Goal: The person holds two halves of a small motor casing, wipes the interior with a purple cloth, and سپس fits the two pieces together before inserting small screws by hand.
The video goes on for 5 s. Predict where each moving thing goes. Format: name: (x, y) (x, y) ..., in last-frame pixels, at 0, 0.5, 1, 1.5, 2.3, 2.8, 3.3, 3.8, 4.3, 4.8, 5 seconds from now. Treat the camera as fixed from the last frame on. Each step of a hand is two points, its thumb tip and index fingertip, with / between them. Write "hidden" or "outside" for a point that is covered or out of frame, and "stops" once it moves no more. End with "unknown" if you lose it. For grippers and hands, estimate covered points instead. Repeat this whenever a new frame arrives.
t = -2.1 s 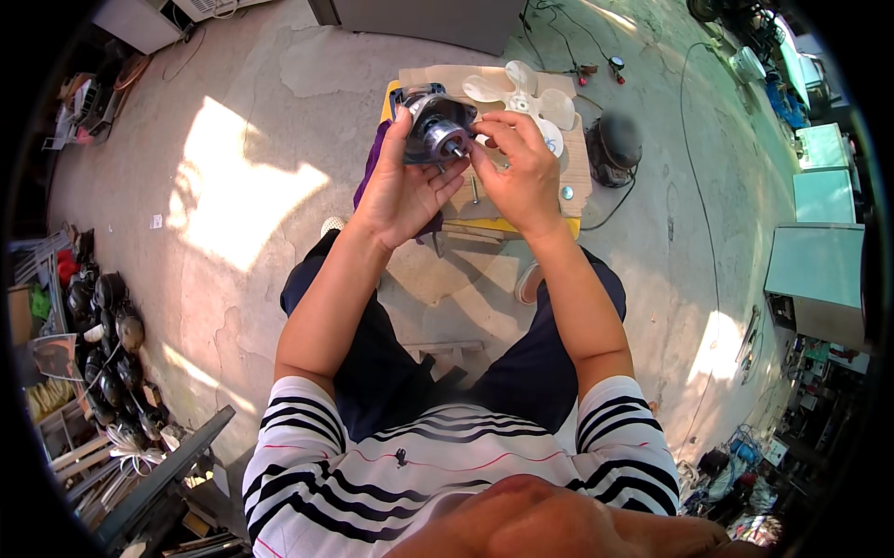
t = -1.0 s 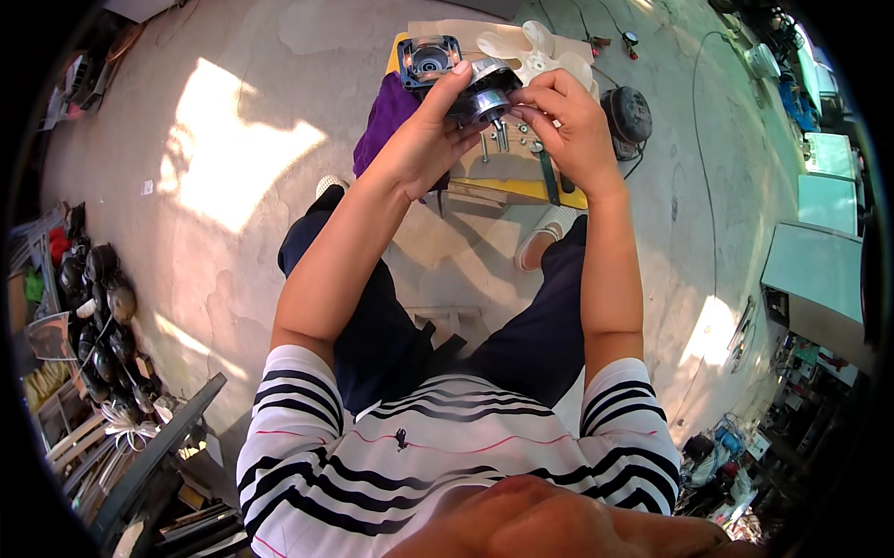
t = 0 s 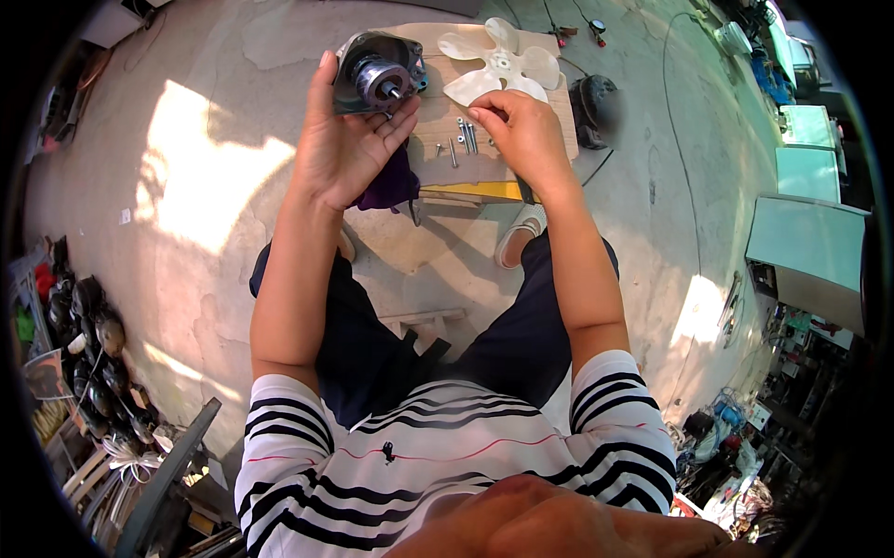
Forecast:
silver motor half with rotor and shaft: (374, 74) (389, 79) (409, 92) (426, 96) (416, 94) (415, 91) (397, 83) (398, 83) (405, 83) (418, 92) (407, 86)
left hand: (323, 56)/(394, 72) (342, 59)/(401, 74) (368, 67)/(415, 84) (389, 69)/(434, 88) (370, 63)/(439, 93) (364, 65)/(438, 94) (341, 64)/(427, 86) (346, 64)/(428, 88) (354, 67)/(433, 93) (368, 68)/(442, 97) (351, 67)/(433, 94)
right hand: (473, 116)/(477, 111) (494, 128)/(496, 121) (482, 103)/(482, 96) (464, 108)/(462, 97) (463, 105)/(454, 104) (467, 104)/(457, 103) (438, 133)/(434, 122) (430, 141)/(431, 128) (441, 126)/(447, 117) (448, 118)/(447, 120) (460, 107)/(454, 106)

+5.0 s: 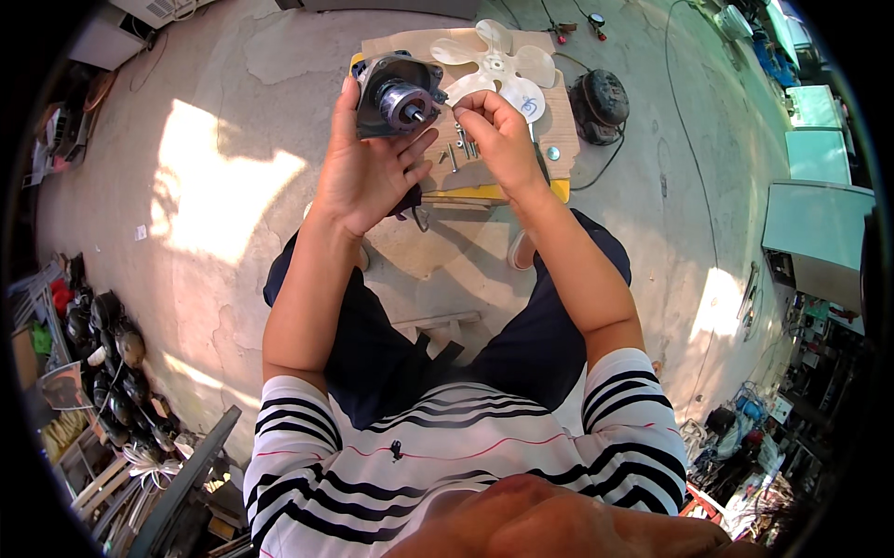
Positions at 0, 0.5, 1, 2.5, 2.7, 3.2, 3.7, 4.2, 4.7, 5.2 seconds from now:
silver motor half with rotor and shaft: (398, 96) (393, 97) (419, 112) (545, 134) (554, 125) (558, 108) (557, 104) (568, 117) (619, 190) (624, 299)
motor half with stator coils and cable: (376, 71) (376, 71) (376, 71) (376, 71) (380, 77) (382, 77) (369, 121) (434, 202) (469, 248) (519, 296)
left hand: (341, 83)/(426, 102) (333, 83)/(422, 100) (372, 86)/(430, 110) (349, 49)/(326, 61) (383, 85)/(339, 59) (388, 109)/(345, 57) (354, 178)/(329, 68) (314, 189)/(360, 119) (379, 203)/(442, 161) (453, 246)/(508, 205)
right hand: (453, 113)/(448, 112) (442, 116)/(437, 118) (491, 82)/(470, 73) (568, 195)/(530, 83) (575, 178)/(544, 74) (582, 161)/(551, 64) (579, 156)/(543, 64) (599, 160)/(557, 75) (641, 232)/(608, 148) (639, 351)/(620, 244)

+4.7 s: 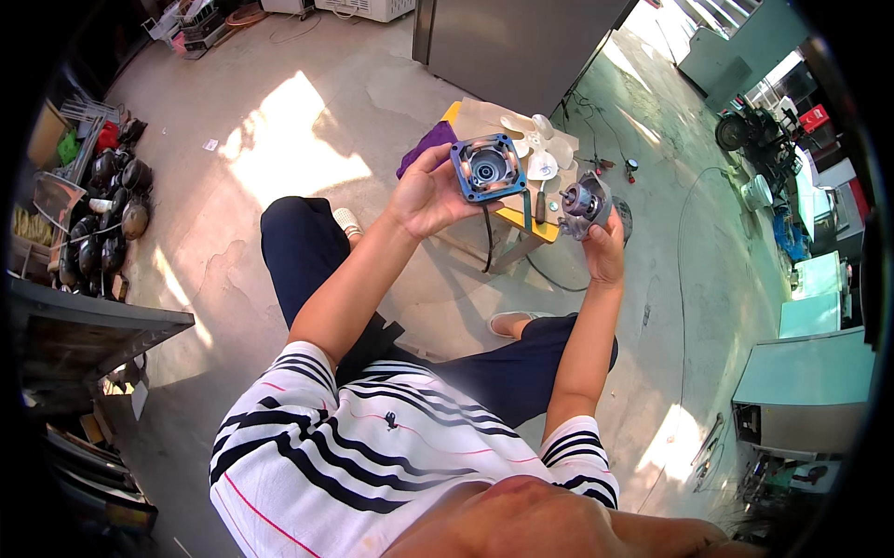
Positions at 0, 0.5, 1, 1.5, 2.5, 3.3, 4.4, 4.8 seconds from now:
silver motor half with rotor and shaft: (585, 205) (576, 261) (547, 275) (536, 270) (523, 258) (506, 259) (478, 259) (477, 258)
motor half with stator coils and cable: (487, 167) (505, 205) (472, 199) (450, 191) (442, 214) (441, 228) (439, 231) (445, 236)
left hand: (449, 142)/(487, 144) (477, 176)/(513, 178) (454, 175)/(481, 175) (452, 197)/(443, 175) (410, 192)/(454, 195) (430, 232)/(444, 191) (413, 262)/(437, 189) (424, 272)/(446, 196)
right hand: (595, 226)/(586, 186) (582, 289)/(580, 235) (551, 306)/(556, 248) (540, 301)/(545, 245) (528, 281)/(532, 239) (491, 284)/(521, 240) (449, 299)/(505, 234) (446, 297)/(502, 235)

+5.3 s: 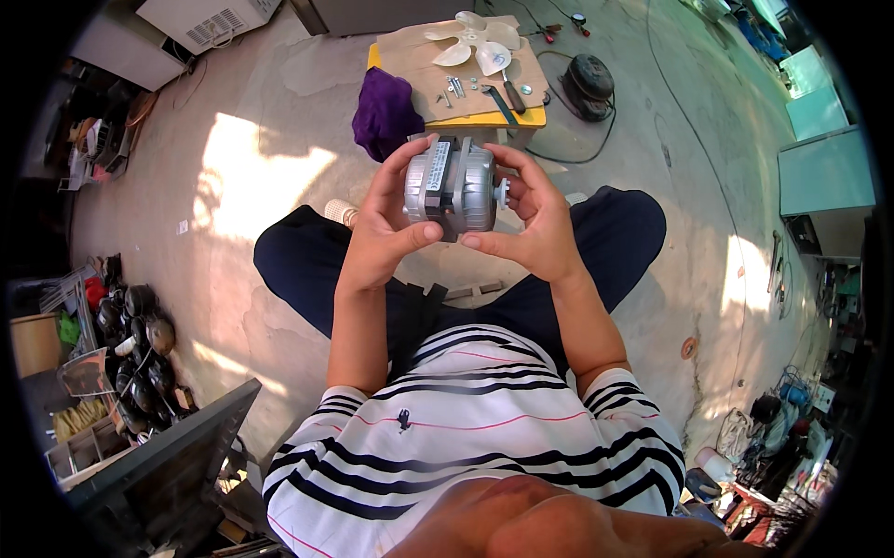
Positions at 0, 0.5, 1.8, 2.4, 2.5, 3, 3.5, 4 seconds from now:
silver motor half with rotor and shaft: (476, 188) (477, 188) (475, 187) (472, 180) (469, 177) (461, 171) (420, 179) (427, 182)
motor half with stator coils and cable: (433, 187) (435, 189) (438, 188) (433, 180) (429, 174) (422, 176) (447, 195) (456, 192)
left hand: (446, 233)/(422, 141) (457, 233)/(429, 141) (459, 231)/(435, 142) (440, 208)/(429, 150) (427, 196)/(429, 153) (427, 179)/(440, 170) (388, 174)/(436, 172) (397, 178)/(439, 175)
right hand: (465, 243)/(489, 148) (468, 242)/(487, 149) (463, 246)/(483, 150) (457, 230)/(489, 145) (449, 222)/(486, 144) (447, 210)/(477, 135) (503, 143)/(508, 119) (474, 165)/(473, 146)

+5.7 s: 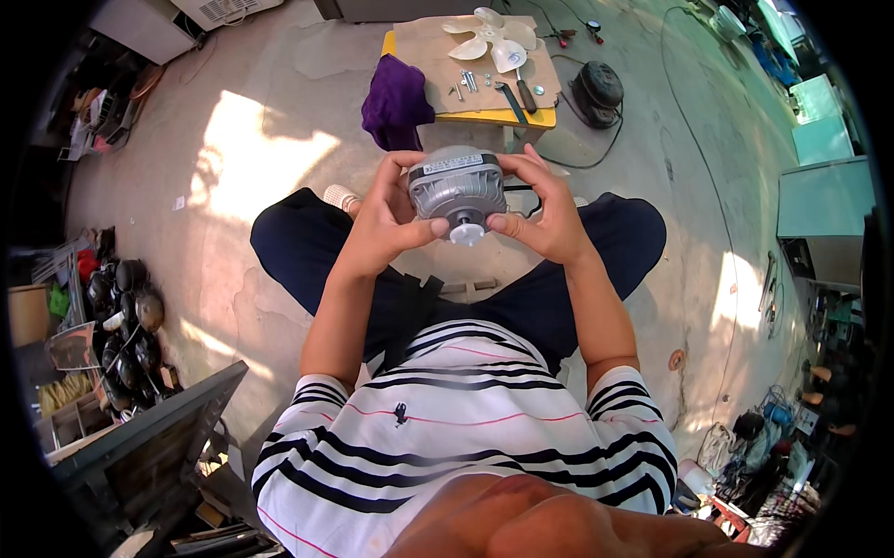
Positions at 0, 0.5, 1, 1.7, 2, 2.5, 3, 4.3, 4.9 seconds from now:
silver motor half with rotor and shaft: (460, 199) (454, 184) (446, 180) (445, 176) (454, 179) (451, 175) (453, 171) (448, 171) (444, 161)
motor half with stator coils and cable: (454, 165) (464, 189) (471, 207) (436, 186) (420, 177) (420, 181) (422, 178) (416, 174) hidden
left hand: (448, 223)/(429, 155) (436, 181)/(438, 171) (426, 178)/(449, 178) (435, 184)/(438, 173) (448, 192)/(443, 174) (458, 196)/(436, 163) (464, 199)/(430, 161) (454, 200)/(418, 158) (424, 161)/(437, 152)
right hand: (486, 227)/(488, 161) (479, 176)/(470, 185) (495, 155)/(478, 174) (483, 191)/(475, 161) (488, 195)/(460, 173) (486, 198)/(479, 168) (478, 201)/(483, 168) (472, 206)/(475, 170) (524, 147)/(528, 135)

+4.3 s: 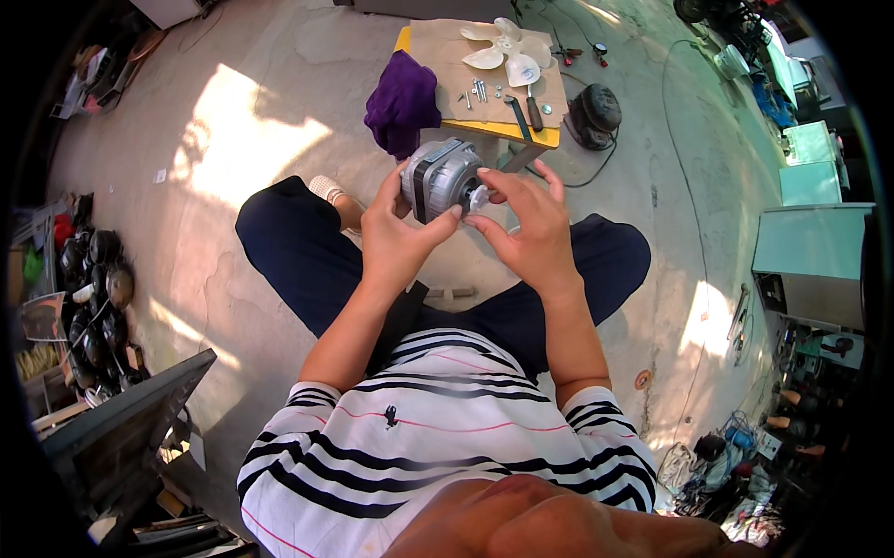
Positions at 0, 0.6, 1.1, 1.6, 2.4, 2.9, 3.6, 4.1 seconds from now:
silver motor half with rotor and shaft: (454, 181) (447, 169) (430, 160) (414, 166) (413, 163) (413, 165) (417, 180) (429, 182)
motor half with stator coils and cable: (420, 180) hidden hidden hidden (405, 130) (405, 138) (411, 154) hidden
long thin screw: (468, 100) (468, 100) (468, 100) (462, 99) (422, 124) (417, 128) (426, 133) hidden
left hand: (457, 211)/(423, 163) (429, 167)/(440, 158) (411, 164)/(427, 143) (389, 170)/(414, 152) (398, 163)/(412, 145) (402, 178)/(403, 134) (409, 207)/(412, 139) (417, 178)/(420, 164)
right hand: (474, 219)/(483, 185) (532, 166)/(537, 155) (471, 116)/(479, 112) (466, 110)/(473, 107) (453, 144)/(450, 136) (439, 150)/(440, 142) (450, 167)/(457, 154) (497, 96)/(494, 87)

